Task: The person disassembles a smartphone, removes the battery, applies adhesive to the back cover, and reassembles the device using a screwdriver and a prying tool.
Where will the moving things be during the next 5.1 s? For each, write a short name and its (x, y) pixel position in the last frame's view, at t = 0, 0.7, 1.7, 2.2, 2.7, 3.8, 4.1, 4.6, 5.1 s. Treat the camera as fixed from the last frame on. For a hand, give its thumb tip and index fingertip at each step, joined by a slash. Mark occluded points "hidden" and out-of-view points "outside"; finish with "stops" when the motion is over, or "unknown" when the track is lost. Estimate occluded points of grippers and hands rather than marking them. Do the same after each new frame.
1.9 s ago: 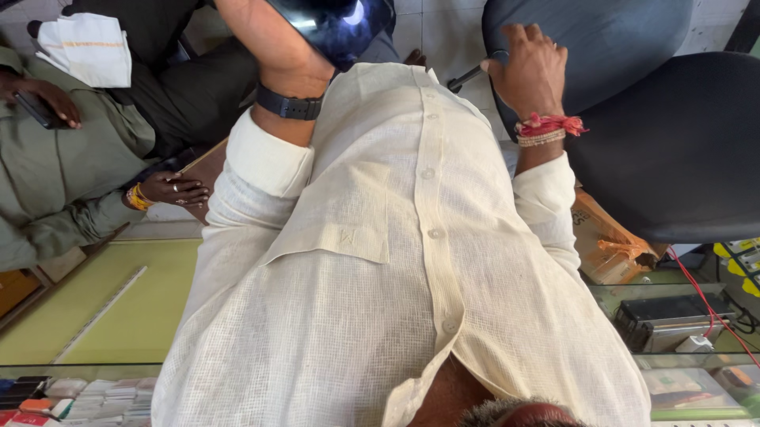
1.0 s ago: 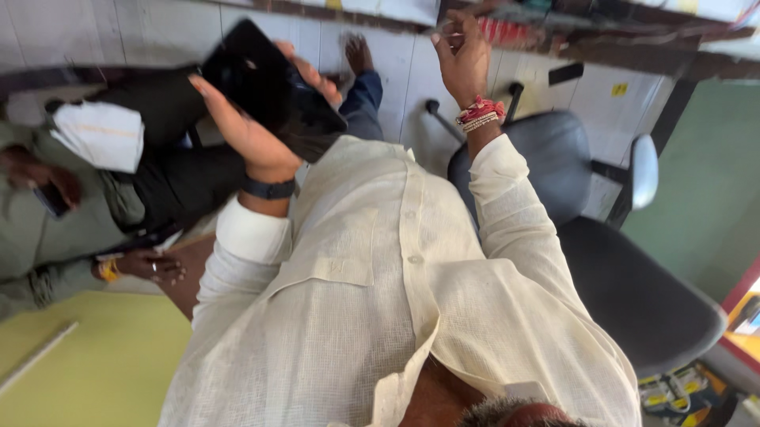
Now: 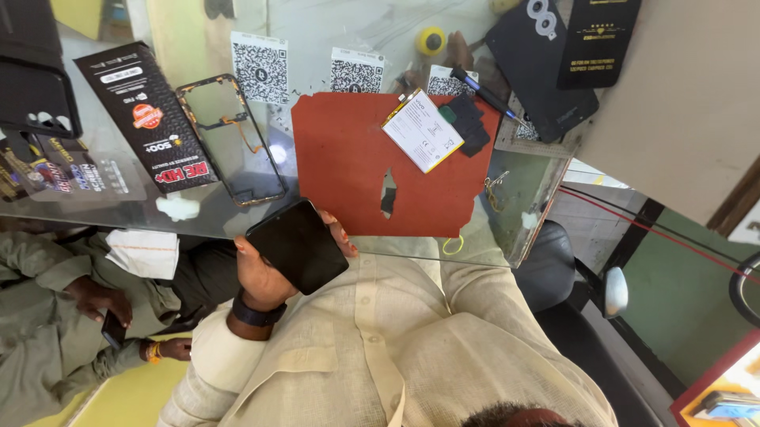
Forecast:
black smartphone: (297, 247) (301, 231) (297, 195) (324, 193) (297, 188) (305, 189) (305, 193) (296, 203) (317, 182)
yellow glue bottle: (432, 42) (426, 57) (424, 302) (458, 397) (312, 326) (310, 310) (305, 312) (296, 321) (312, 323)
left hand: (230, 242)/(327, 220) (232, 216)/(333, 200) (232, 157)/(311, 152) (252, 158)/(298, 156) (237, 182)/(285, 157) (246, 186)/(300, 163) (247, 188)/(298, 170) (242, 197)/(295, 185) (264, 172)/(305, 159)
right hand: (416, 110)/(425, 92) (409, 126)/(420, 108) (426, 278)/(442, 262) (469, 341)/(503, 342) (342, 274)/(343, 267) (338, 260)/(328, 247) (334, 262)/(320, 252) (335, 268)/(310, 267) (351, 270)/(331, 269)

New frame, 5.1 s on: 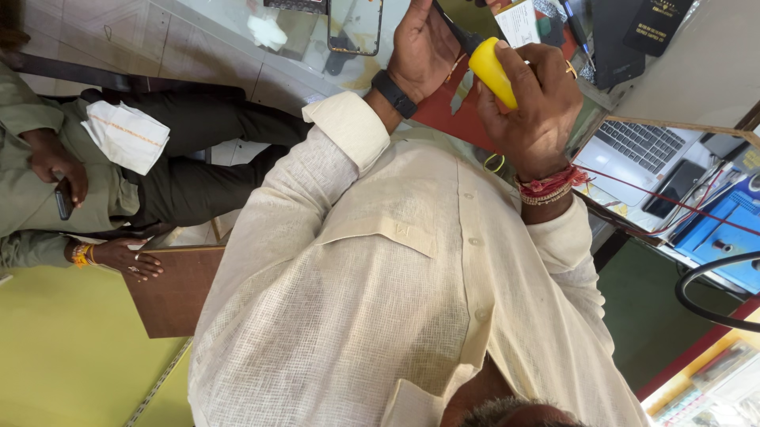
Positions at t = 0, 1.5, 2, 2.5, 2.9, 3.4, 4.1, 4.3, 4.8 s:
black smartphone: (465, 17) hidden hidden (447, 46) (473, 78) (468, 85) (465, 88) (463, 88) (469, 87)
yellow glue bottle: (494, 71) (522, 117) (530, 128) (550, 132) (575, 89) (572, 80) (571, 82) (574, 81) (578, 83)
right hand: (489, 84)/(502, 50) (516, 127)/(528, 100) (521, 139)/(535, 114) (536, 141)/(564, 115) (560, 102)/(595, 73) (562, 96)/(585, 64) (559, 99)/(581, 67) (559, 95)/(582, 65) (565, 98)/(588, 67)

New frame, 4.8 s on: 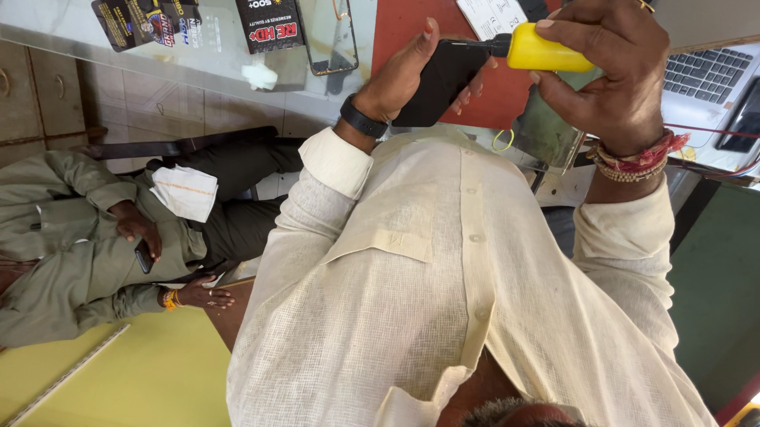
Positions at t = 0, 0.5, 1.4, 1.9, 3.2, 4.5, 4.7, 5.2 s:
black smartphone: (439, 83) (439, 82) (430, 69) (433, 69) (435, 62) (418, 52) (412, 46) (395, 27)
yellow glue bottle: (547, 49) (558, 50) (568, 53) (516, 66) (503, 75) (509, 99) (510, 101) (524, 101)
left hand: (423, 27)/(483, 61) (416, 23)/(478, 65) (379, 7)/(465, 27) (370, 22)/(443, 18) (375, 17)/(444, 12) (355, 1)/outside outside outside
right hand: (543, 66)/(549, 32) (559, 73)/(562, 38) (553, 70)/(578, 30) (504, 80)/(528, 43) (497, 89)/(514, 52) (506, 108)/(517, 84) (506, 110)/(520, 83) (519, 108)/(536, 82)

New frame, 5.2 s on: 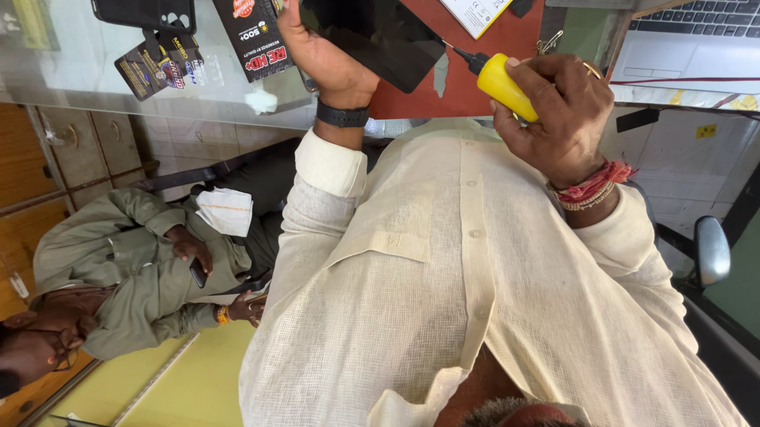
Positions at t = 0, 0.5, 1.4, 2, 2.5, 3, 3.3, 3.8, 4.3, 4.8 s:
black smartphone: (374, 33) (372, 10) outside outside outside outside outside outside outside outside
yellow glue bottle: (506, 87) (520, 73) (550, 51) (555, 53) (545, 59) (531, 72) (526, 78) (520, 80) (480, 55) (469, 54)
left hand: (292, 3)/outside outside outside outside outside outside outside outside outside outside
right hand: (504, 94)/(512, 67) (518, 86)/(534, 51) (527, 56)/(579, 24) (533, 56)/(585, 21) (524, 61)/(575, 28) (513, 75)/(558, 42) (508, 81)/(553, 48) (505, 92)/(543, 51) (477, 73)/(490, 32) (468, 73)/(475, 33)

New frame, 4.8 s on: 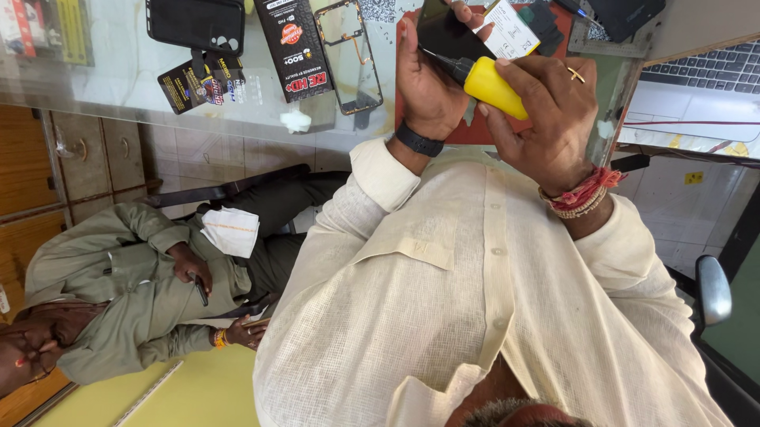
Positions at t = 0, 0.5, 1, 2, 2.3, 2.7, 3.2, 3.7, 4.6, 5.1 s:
black smartphone: (454, 38) (456, 40) (457, 39) (457, 40) (456, 41) (458, 42) (455, 45) (429, 53) (400, 69) (375, 85)
yellow glue bottle: (495, 87) (495, 88) (495, 89) (494, 90) (494, 93) (497, 97) (502, 108) (527, 127) (716, 150) (709, 121)
left hand: (399, 23)/(449, 18) (406, 28)/(456, 9) (406, 29)/(458, 15) (405, 27)/(460, 23) (405, 27)/(456, 22) (405, 27)/(458, 23) (401, 24)/(445, 11) (373, 23)/(404, 6) (328, 48)/(391, 13) (313, 88)/(356, 50)
right hand: (492, 103)/(503, 68) (491, 106)/(504, 70) (490, 106)/(503, 70) (489, 107)/(502, 71) (488, 107)/(501, 76) (491, 111)/(503, 80) (501, 119)/(510, 91) (510, 148)/(522, 119) (680, 145)/(718, 145) (702, 100)/(759, 94)

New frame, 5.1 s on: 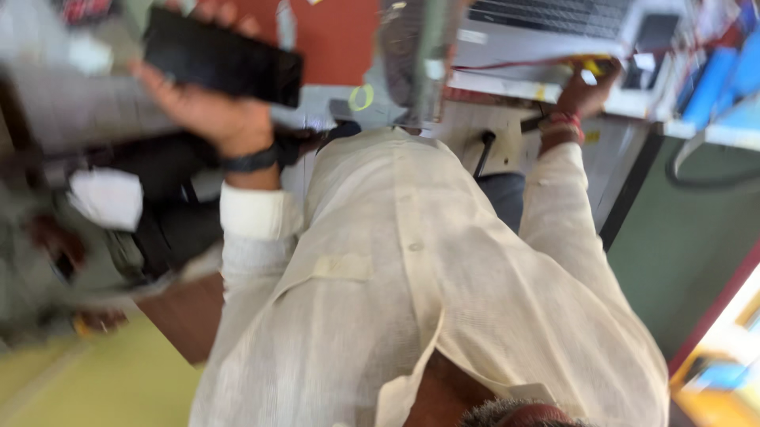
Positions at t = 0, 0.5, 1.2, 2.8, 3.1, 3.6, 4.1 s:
black smartphone: (223, 57) (247, 58) (165, 46) (175, 67) (212, 56) (200, 64) (249, 64)
yellow glue bottle: (590, 65) (583, 81) (566, 61) stops
left hand: (133, 69)/(183, 12) (147, 52)/(183, 19) (49, 70)/outside (76, 89)/(131, 13) (116, 61)/(185, 2) (105, 80)/(159, 8) (162, 67)/(181, 30)
right hand: (585, 41)/(632, 32) (595, 63)/(650, 58) (438, 37)/(458, 4) outside (316, 51)/(318, 25) outside (370, 35)/(392, 14)

